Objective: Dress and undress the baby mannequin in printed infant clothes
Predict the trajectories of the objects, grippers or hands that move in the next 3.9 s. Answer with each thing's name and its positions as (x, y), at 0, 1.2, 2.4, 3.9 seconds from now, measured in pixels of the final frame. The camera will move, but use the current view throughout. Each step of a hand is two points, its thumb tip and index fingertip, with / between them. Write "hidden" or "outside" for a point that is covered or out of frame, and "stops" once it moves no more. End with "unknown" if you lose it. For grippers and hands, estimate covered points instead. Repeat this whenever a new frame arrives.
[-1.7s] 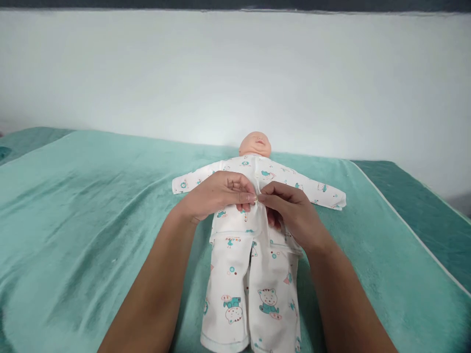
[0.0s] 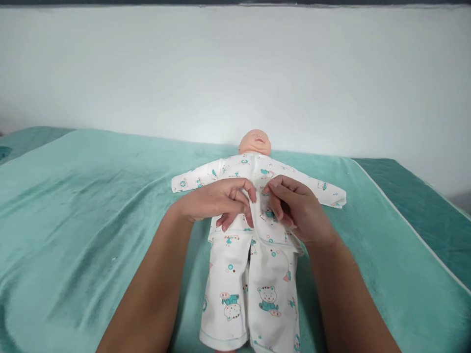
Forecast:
white printed baby shirt: (255, 198) (256, 204) (254, 193) (258, 208)
left hand: (249, 211)/(254, 204) (216, 239)/(218, 227) (175, 189)/(177, 172) (201, 309)/(206, 278)
right hand: (268, 180)/(265, 192) (284, 174)/(283, 180) (302, 192)/(307, 176) (308, 346)/(308, 322)

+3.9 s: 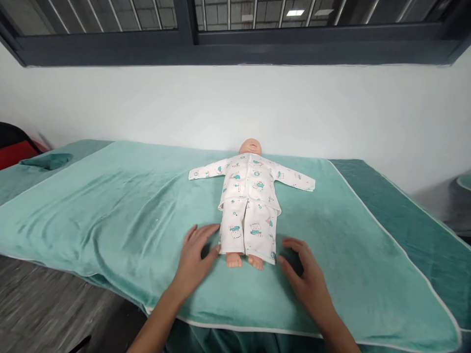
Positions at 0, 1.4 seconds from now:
left hand: (216, 243)/(219, 227) (231, 256)/(228, 247)
right hand: (280, 255)/(281, 245) (259, 255)/(266, 259)

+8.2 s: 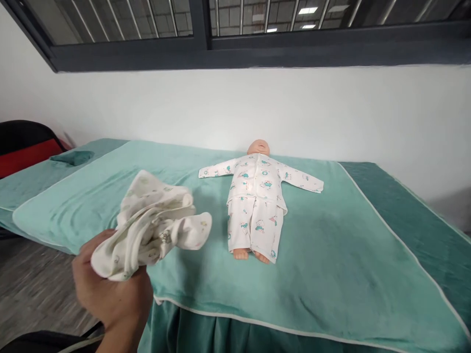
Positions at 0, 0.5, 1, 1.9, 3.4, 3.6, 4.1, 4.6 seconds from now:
white printed baby shirt: (257, 177) (257, 177) (257, 177) (257, 177) (259, 169) stops
crumpled cream infant clothes: (151, 227) (226, 246) (273, 213) (336, 218) stops
left hand: (150, 241)/(110, 230) (196, 229)/(198, 216) (251, 234)/(236, 201) (250, 164)/(254, 159) (258, 157)/(262, 153) (257, 157)/(264, 155) (258, 158)/(265, 158) (256, 160)/(257, 163)

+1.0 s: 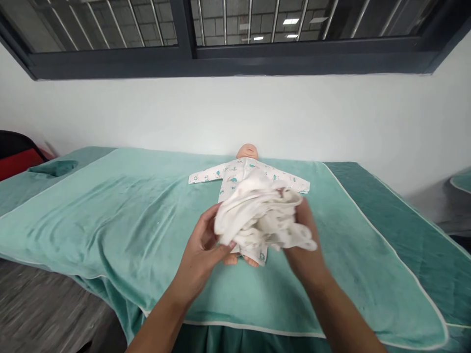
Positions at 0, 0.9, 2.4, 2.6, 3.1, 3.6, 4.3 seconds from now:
crumpled cream infant clothes: (260, 216) (320, 217) stops
left hand: (236, 239)/(222, 206) (237, 168)/(242, 163) (245, 161)/(250, 157) (245, 161)/(251, 158) (246, 162)/(253, 162) (243, 164)/(245, 167) (245, 170)/(246, 171)

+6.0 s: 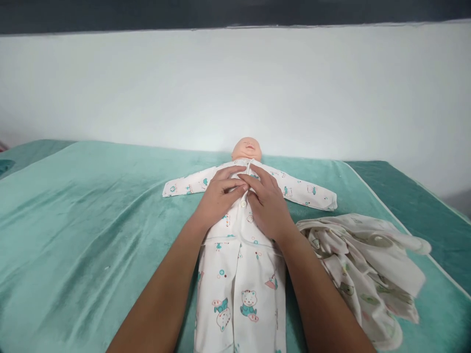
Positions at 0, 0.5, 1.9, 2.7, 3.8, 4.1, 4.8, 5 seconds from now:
left hand: (246, 185)/(252, 189) (242, 181)/(249, 182) (241, 205)/(240, 207) (247, 203)/(244, 204) (192, 181)/(198, 178) (200, 177)/(207, 170) (200, 179)/(212, 168) (209, 181)/(217, 167)
right hand: (252, 191)/(238, 176) (254, 193)/(248, 183) (250, 190)/(245, 204) (245, 196)/(250, 189) (304, 193)/(304, 192) (305, 187)/(303, 178) (288, 183)/(276, 172) (270, 185)/(261, 167)

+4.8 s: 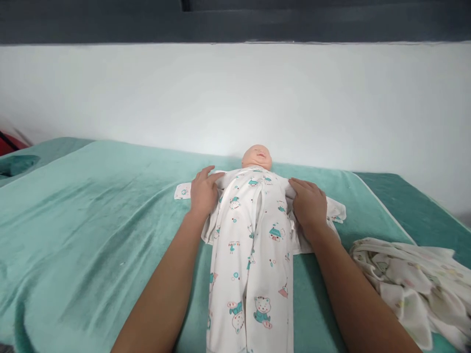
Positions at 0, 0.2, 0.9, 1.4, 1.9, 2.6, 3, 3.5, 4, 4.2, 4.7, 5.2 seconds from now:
baby mannequin: (254, 230) (254, 230) (254, 230) (255, 229) (256, 231) (273, 238) (262, 237) (257, 231) (256, 232) (255, 232) (253, 233) (240, 226)
white printed baby shirt: (258, 207) (258, 207) (258, 206) (256, 206) (255, 207) (237, 215) (230, 213) (258, 210) (281, 210) (295, 214) stops
left hand: (212, 183)/(223, 173) (220, 185)/(228, 172) (219, 185)/(224, 174) (219, 189)/(222, 173) (218, 187)/(219, 173) (203, 190)/(211, 176) (208, 187)/(212, 179) (198, 189)/(203, 177) (283, 185)/(282, 187) (285, 194)/(285, 194) (285, 195)/(288, 191) (268, 182)/(276, 175)
right hand: (298, 192)/(286, 180) (280, 193)/(272, 175) (284, 182)/(276, 164) (230, 189)/(227, 178) (223, 188)/(223, 182) (240, 177)/(238, 175) (226, 181)/(223, 176) (297, 200)/(287, 183) (301, 189)/(298, 183) (302, 190)/(298, 183) (304, 189)/(299, 184) (314, 191)/(309, 182)

